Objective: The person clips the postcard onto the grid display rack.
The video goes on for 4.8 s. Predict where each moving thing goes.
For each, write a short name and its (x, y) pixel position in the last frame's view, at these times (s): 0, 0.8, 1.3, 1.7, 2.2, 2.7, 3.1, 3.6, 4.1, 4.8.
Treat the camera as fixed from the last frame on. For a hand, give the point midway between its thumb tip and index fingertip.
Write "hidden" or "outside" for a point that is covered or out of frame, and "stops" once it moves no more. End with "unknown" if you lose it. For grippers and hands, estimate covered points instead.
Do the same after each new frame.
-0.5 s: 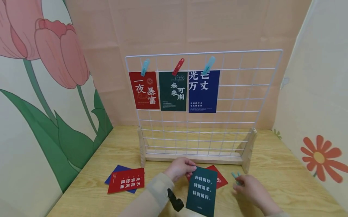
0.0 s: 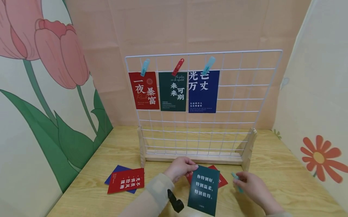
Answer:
dark green postcard with three lines of text: (204, 190) (209, 179) (213, 170) (217, 162) (223, 148) (230, 138) (234, 126) (235, 110) (236, 98) (236, 93)
light blue clothespin: (240, 188) (240, 171) (244, 160) (250, 148) (253, 133) (257, 117) (262, 102) (267, 80) (259, 67) (250, 62)
left hand: (204, 167) (208, 158) (211, 150) (215, 142) (220, 131) (227, 120) (231, 108) (230, 93) (233, 80) (233, 76)
right hand: (241, 178) (244, 164) (250, 152) (255, 140) (261, 126) (265, 111) (271, 96) (280, 72) (272, 60) (263, 53)

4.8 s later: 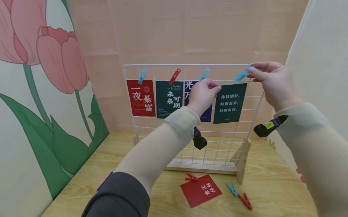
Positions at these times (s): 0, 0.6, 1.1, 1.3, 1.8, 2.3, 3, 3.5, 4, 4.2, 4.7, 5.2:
left hand: (227, 87) (228, 85) (227, 83) (227, 84) (222, 92) (213, 101) (195, 111) (187, 125) (185, 140) (186, 148) (190, 162) (194, 178)
right hand: (255, 67) (250, 69) (249, 70) (249, 69) (253, 71) (256, 82) (247, 105) (240, 125) (236, 143) (236, 149) (237, 163) (239, 175)

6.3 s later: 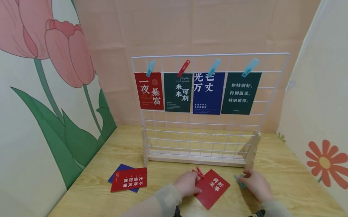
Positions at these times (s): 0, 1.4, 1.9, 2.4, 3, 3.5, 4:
red postcard with four large characters: (212, 189) (212, 200) stops
light blue clothespin: (240, 181) (240, 180) (240, 177) (240, 174) (232, 174) stops
left hand: (206, 187) (211, 201) (218, 182) (217, 186) (215, 188) (215, 188) (212, 186)
right hand: (247, 175) (246, 176) (243, 174) (242, 172) (237, 165) (238, 166) (239, 168)

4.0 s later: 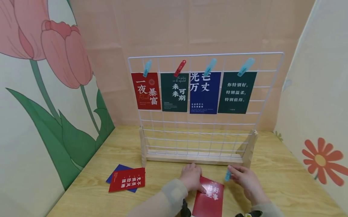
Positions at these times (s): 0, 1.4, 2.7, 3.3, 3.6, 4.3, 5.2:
red postcard with four large characters: (208, 198) (197, 187) (178, 177) (171, 172) (166, 168) (158, 154) (154, 142)
light blue clothespin: (228, 175) (225, 168) (206, 161) (197, 158) (193, 155) (185, 149) (178, 142)
left hand: (210, 185) (196, 166) (174, 158) (168, 156) (163, 153) (153, 142) (150, 131)
right hand: (236, 167) (235, 162) (214, 155) (205, 152) (201, 150) (193, 144) (185, 137)

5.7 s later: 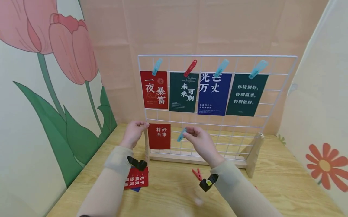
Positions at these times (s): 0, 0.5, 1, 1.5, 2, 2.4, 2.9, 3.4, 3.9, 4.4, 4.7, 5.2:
red postcard with four large characters: (159, 136) (159, 134) (163, 133) stops
light blue clothespin: (182, 135) (176, 128) (176, 122) (176, 120) (175, 120) stops
left hand: (155, 125) (155, 122) (159, 121) (159, 120) (160, 121) (161, 121) (161, 121) (158, 121) (158, 130) (167, 147) (174, 156) (178, 164)
right hand: (190, 131) (183, 125) (183, 120) (185, 117) (184, 117) (182, 117) (182, 116) (184, 117) (189, 128) (195, 141) (199, 149) (210, 161)

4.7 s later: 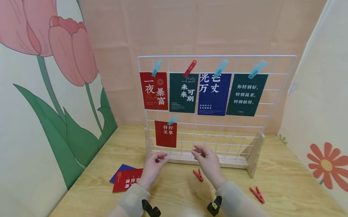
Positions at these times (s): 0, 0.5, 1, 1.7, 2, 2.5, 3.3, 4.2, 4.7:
red postcard with eight large characters: (128, 180) (128, 180) (128, 180) (128, 180) (128, 180) (137, 179) (147, 192) (156, 192) (156, 192)
red clothespin: (257, 195) (257, 195) (257, 195) (257, 195) (257, 195) (259, 188) (256, 190) (254, 190) (256, 187)
dark blue postcard: (122, 169) (122, 169) (122, 169) (122, 169) (122, 169) (122, 169) (122, 177) (124, 181) (131, 184)
left hand: (174, 157) (178, 165) (180, 173) (173, 175) (158, 170) (144, 173) (152, 183) (158, 181) (159, 173)
right hand: (199, 149) (211, 161) (227, 172) (251, 177) (259, 180) (259, 185) (259, 188) (255, 187) (255, 186)

